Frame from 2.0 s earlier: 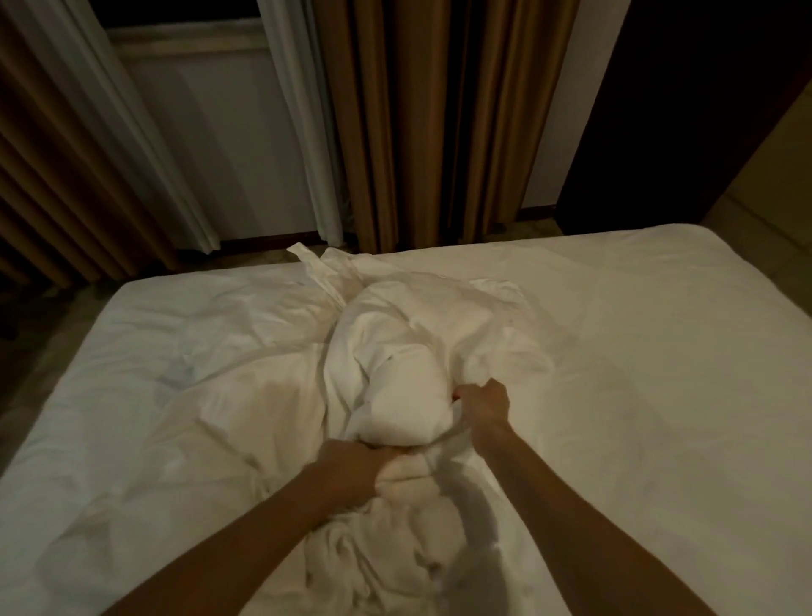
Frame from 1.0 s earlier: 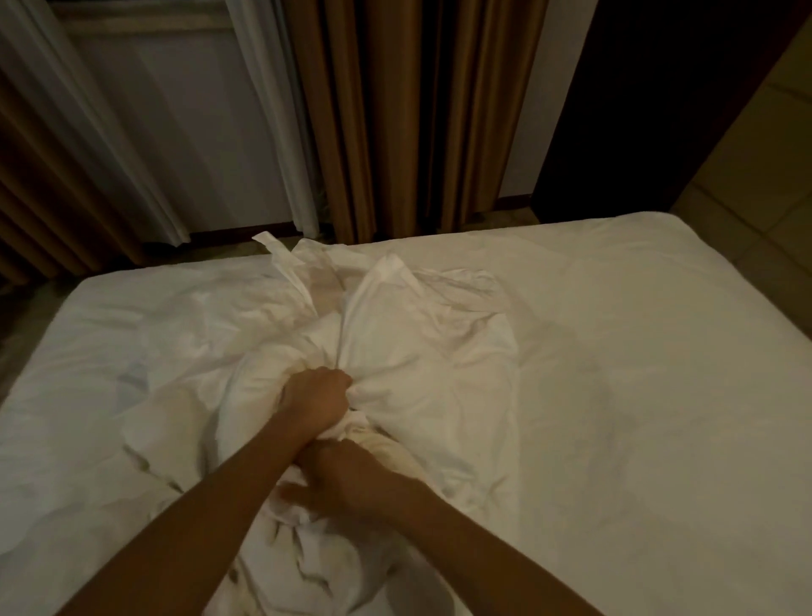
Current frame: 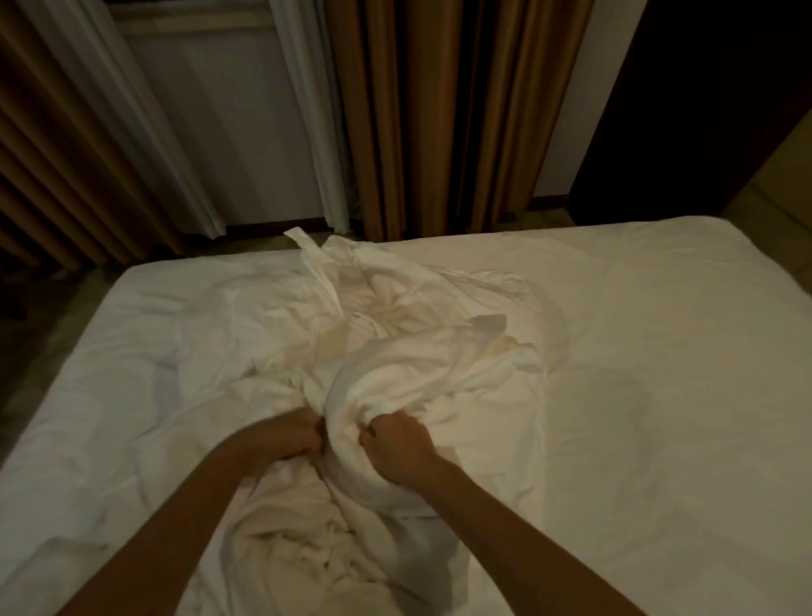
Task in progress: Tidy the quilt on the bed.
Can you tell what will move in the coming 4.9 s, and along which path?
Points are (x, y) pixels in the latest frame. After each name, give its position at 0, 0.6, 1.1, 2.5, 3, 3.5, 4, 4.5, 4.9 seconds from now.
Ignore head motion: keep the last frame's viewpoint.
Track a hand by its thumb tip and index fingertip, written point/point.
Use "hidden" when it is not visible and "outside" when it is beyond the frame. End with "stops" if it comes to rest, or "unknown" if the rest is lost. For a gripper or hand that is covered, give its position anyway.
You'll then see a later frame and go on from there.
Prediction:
white quilt: (336, 419) (332, 423) (376, 451) (770, 538) (750, 539) outside outside outside outside
left hand: (326, 458)/(335, 449) (415, 397)/(402, 396) (532, 395)/(542, 404) outside (800, 460)/(765, 471) outside outside outside outside
right hand: (362, 422)/(370, 427) (389, 443)/(399, 440) (571, 484)/(577, 475) outside outside outside outside outside outside

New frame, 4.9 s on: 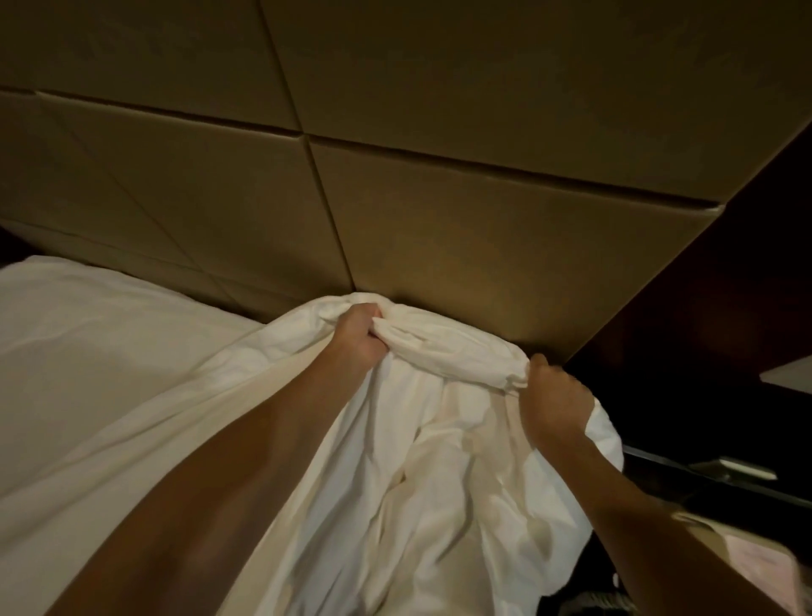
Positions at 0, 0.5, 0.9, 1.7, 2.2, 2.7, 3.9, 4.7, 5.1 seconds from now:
white quilt: (355, 464) (352, 493) (296, 550) outside outside outside outside (199, 576) (214, 524)
left hand: (380, 322)/(394, 314) (411, 373)/(386, 356) (427, 526)/(419, 487) outside outside outside outside (136, 504)/(116, 455) (157, 505)/(126, 452)
right hand: (541, 385)/(539, 379) (494, 429)/(505, 384) (435, 567)/(439, 532) outside outside outside outside (232, 485)/(217, 428) (232, 455)/(208, 399)

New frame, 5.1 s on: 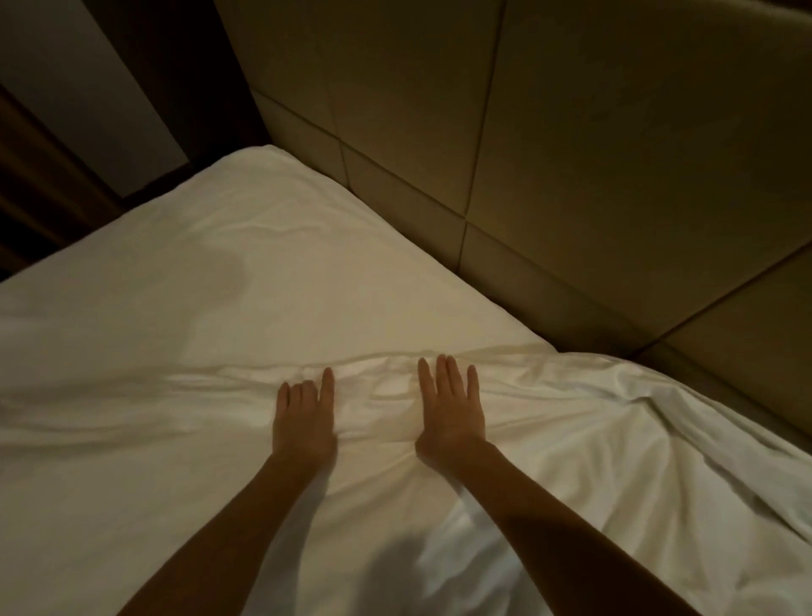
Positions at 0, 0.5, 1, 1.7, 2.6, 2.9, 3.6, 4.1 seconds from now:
white quilt: (393, 489) (410, 480) (415, 485) (451, 429) (456, 401) (463, 411) (502, 467) (513, 515)
left hand: (332, 435)/(321, 370) (334, 359)/(339, 347) (371, 408)/(372, 372) (420, 271)/(428, 269) (454, 242)/(458, 246) (471, 288)/(457, 257) (658, 562)/(589, 514) (649, 566)/(627, 554)
right hand: (430, 425)/(427, 355) (433, 378)/(433, 376) (433, 402)/(441, 394) (498, 313)/(498, 304) (519, 299)/(519, 272) (512, 314)/(508, 289) (653, 510)/(685, 479) (747, 596)/(772, 562)

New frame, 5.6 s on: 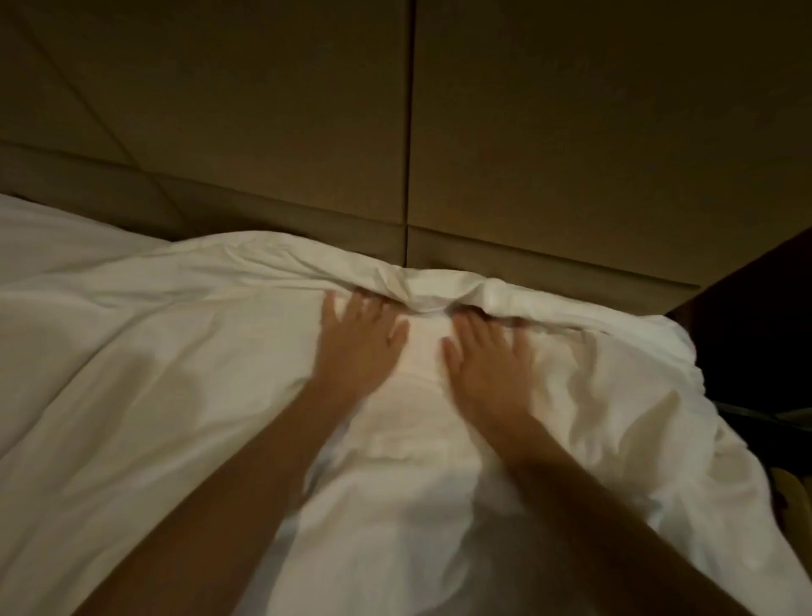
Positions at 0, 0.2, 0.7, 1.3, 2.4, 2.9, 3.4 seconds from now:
white quilt: (381, 438) (375, 442) (386, 437) (381, 449) (353, 569) outside outside
left hand: (392, 329)/(386, 317) (336, 303)/(330, 288) (340, 283)/(343, 279) (439, 333)/(437, 306) (360, 507)/(360, 457) outside/(336, 602) outside
right hand: (449, 338)/(456, 315) (533, 354)/(544, 338) (574, 345)/(573, 366) (465, 353)/(480, 323) (498, 500)/(511, 450) outside/(433, 588) outside

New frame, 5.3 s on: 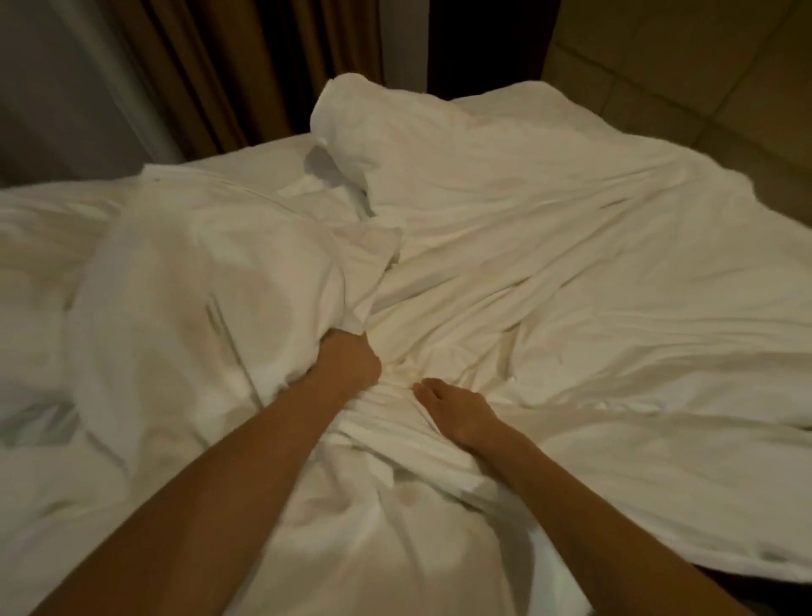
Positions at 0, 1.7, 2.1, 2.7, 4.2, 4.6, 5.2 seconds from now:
white quilt: (412, 356) (367, 266) (362, 243) (353, 206) (320, 267) (271, 297) (161, 424)
left hand: (364, 352)/(358, 357) (301, 292)/(293, 290) unknown
right hand: (417, 386)/(422, 391) (353, 334)/(358, 342) unknown

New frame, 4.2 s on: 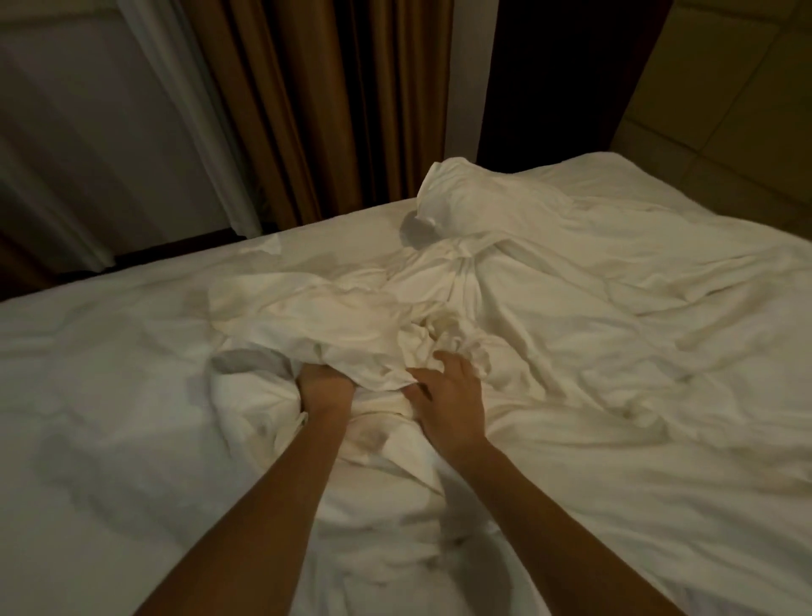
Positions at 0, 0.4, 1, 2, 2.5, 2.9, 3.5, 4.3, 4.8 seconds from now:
white quilt: (495, 381) (466, 419) (428, 583) outside outside outside outside outside outside
left hand: (342, 360)/(330, 351) (281, 499)/(262, 465) outside outside outside outside outside outside outside
right hand: (405, 384)/(407, 380) (333, 547)/(365, 466) outside outside outside outside outside outside outside

